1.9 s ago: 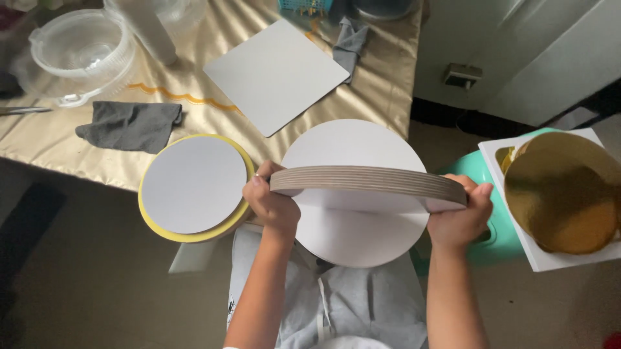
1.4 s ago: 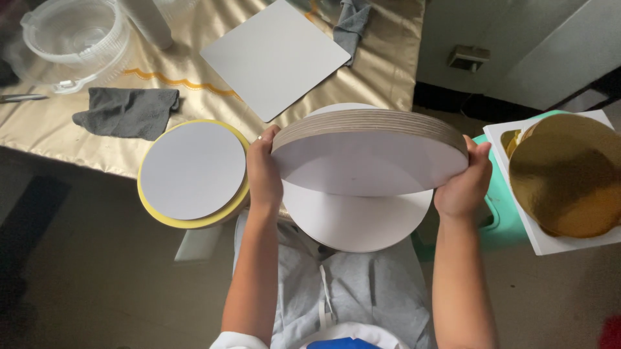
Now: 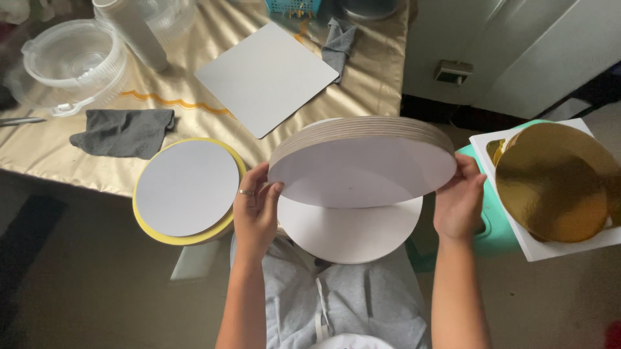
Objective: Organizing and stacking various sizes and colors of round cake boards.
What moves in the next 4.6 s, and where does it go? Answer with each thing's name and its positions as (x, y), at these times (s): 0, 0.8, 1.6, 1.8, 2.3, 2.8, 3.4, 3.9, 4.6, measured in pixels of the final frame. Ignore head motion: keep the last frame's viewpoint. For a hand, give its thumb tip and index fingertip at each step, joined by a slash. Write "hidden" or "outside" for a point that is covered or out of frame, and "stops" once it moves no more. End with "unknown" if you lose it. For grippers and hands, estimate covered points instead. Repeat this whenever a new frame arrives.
stack of white round cake boards: (362, 164) (353, 163) (356, 166) (355, 164) (358, 166) (363, 167) (363, 161) (351, 188) (350, 180)
left hand: (278, 184)/(270, 165) (275, 184)/(263, 162) (275, 187)/(261, 163) (274, 182)/(262, 160) (274, 183)/(265, 164) (268, 187)/(269, 167) (269, 189)/(269, 173) (281, 186)/(280, 184) (286, 175)/(282, 177)
right hand: (490, 175)/(449, 159) (432, 186)/(439, 173) (432, 193)/(433, 179) (434, 193)/(434, 181) (436, 194)/(441, 179) (438, 193)/(445, 178) (443, 186)/(449, 171) (419, 191)/(412, 193) (415, 180)/(413, 185)

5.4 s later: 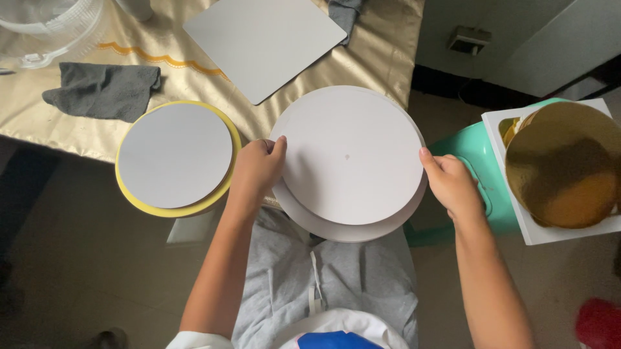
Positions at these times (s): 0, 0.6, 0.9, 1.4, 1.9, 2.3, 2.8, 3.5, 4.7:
left hand: (282, 136)/(277, 153) (285, 134)/(278, 157) (292, 137)/(277, 158) (295, 139)/(276, 155) (294, 134)/(280, 157) (295, 136)/(280, 154) (295, 137)/(279, 151) (293, 138)/(277, 150) (259, 129)/(251, 110)
right hand: (423, 152)/(423, 169) (416, 153)/(419, 165) (412, 152)/(417, 167) (405, 155)/(419, 163) (406, 152)/(417, 166) (404, 152)/(415, 163) (402, 156)/(412, 165) (396, 162)/(415, 166) (445, 135)/(426, 117)

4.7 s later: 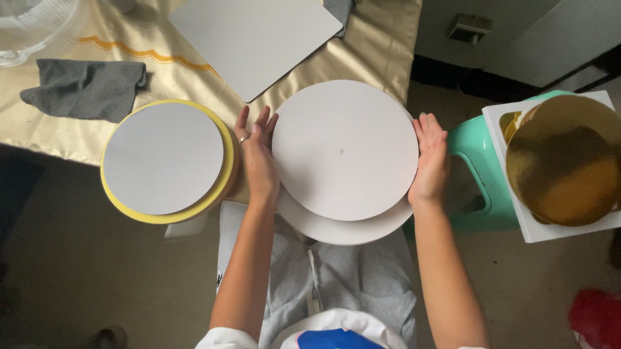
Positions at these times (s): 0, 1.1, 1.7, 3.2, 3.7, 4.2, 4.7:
left hand: (254, 127)/(246, 106) (269, 127)/(288, 109) (274, 128)/(277, 107) (315, 155)/(324, 120) (342, 149)/(322, 113) stops
right hand: (447, 134)/(427, 113) (462, 116)/(414, 92) (452, 116)/(411, 96) (324, 166)/(335, 126) (357, 152)/(374, 111) (361, 146)/(381, 111) (355, 149)/(368, 115)

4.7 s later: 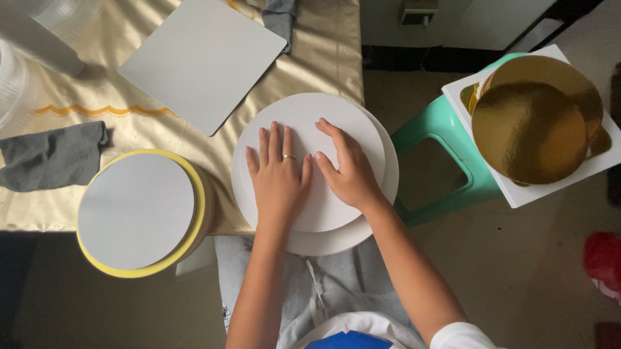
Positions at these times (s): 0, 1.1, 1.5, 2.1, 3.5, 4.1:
right hand: (319, 155)/(322, 120) (317, 155)/(313, 136) (456, 170)/(478, 161) (516, 167)/(488, 163) (519, 168)/(506, 173) (516, 169)/(504, 174)

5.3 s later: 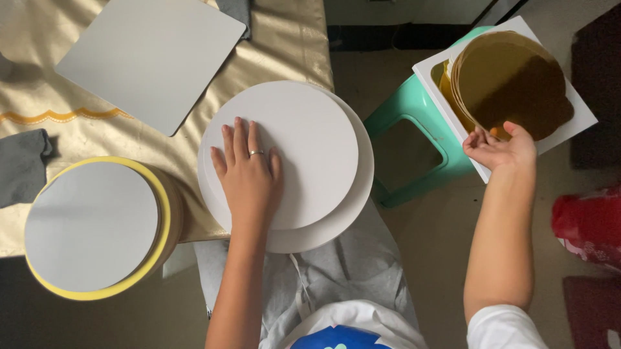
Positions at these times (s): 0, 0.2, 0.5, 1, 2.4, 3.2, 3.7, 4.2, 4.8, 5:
stack of gold round cake boards: (511, 87) (514, 88) (526, 92) (525, 102) (323, 96) (296, 120) (292, 125) (294, 119) (288, 119) (287, 131)
right hand: (507, 123)/(492, 129) (519, 120)/(497, 125) (529, 115)/(506, 118) (522, 125)/(508, 127) (374, 156)/(379, 126) (342, 147)/(353, 126) (347, 136)/(378, 107) (345, 138)/(371, 95) (383, 131)/(382, 89) (381, 134)/(376, 97)

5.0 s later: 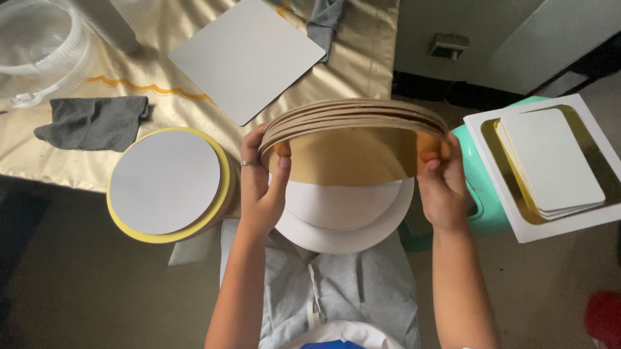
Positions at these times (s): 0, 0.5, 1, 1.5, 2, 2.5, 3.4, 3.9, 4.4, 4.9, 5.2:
stack of gold round cake boards: (354, 142) (354, 149) (362, 138) (383, 114) (335, 153) (338, 160) stops
left hand: (288, 158)/(271, 125) (287, 156)/(270, 132) (292, 155)/(273, 134) (307, 119)/(283, 117) (283, 133)/(267, 151) (292, 139)/(274, 148) (293, 136)/(281, 151) (289, 133)/(271, 143) (287, 133)/(269, 143) (290, 133)/(271, 143) (287, 130)/(278, 150)
right hand: (436, 162)/(436, 130) (430, 169)/(424, 160) (422, 151)/(441, 128) (461, 111)/(459, 108) (394, 132)/(397, 125) (392, 142)/(396, 138) (388, 144)/(398, 142) (386, 145)/(396, 138) (385, 143)/(394, 142) (388, 140)/(397, 144) (395, 139)/(398, 138)

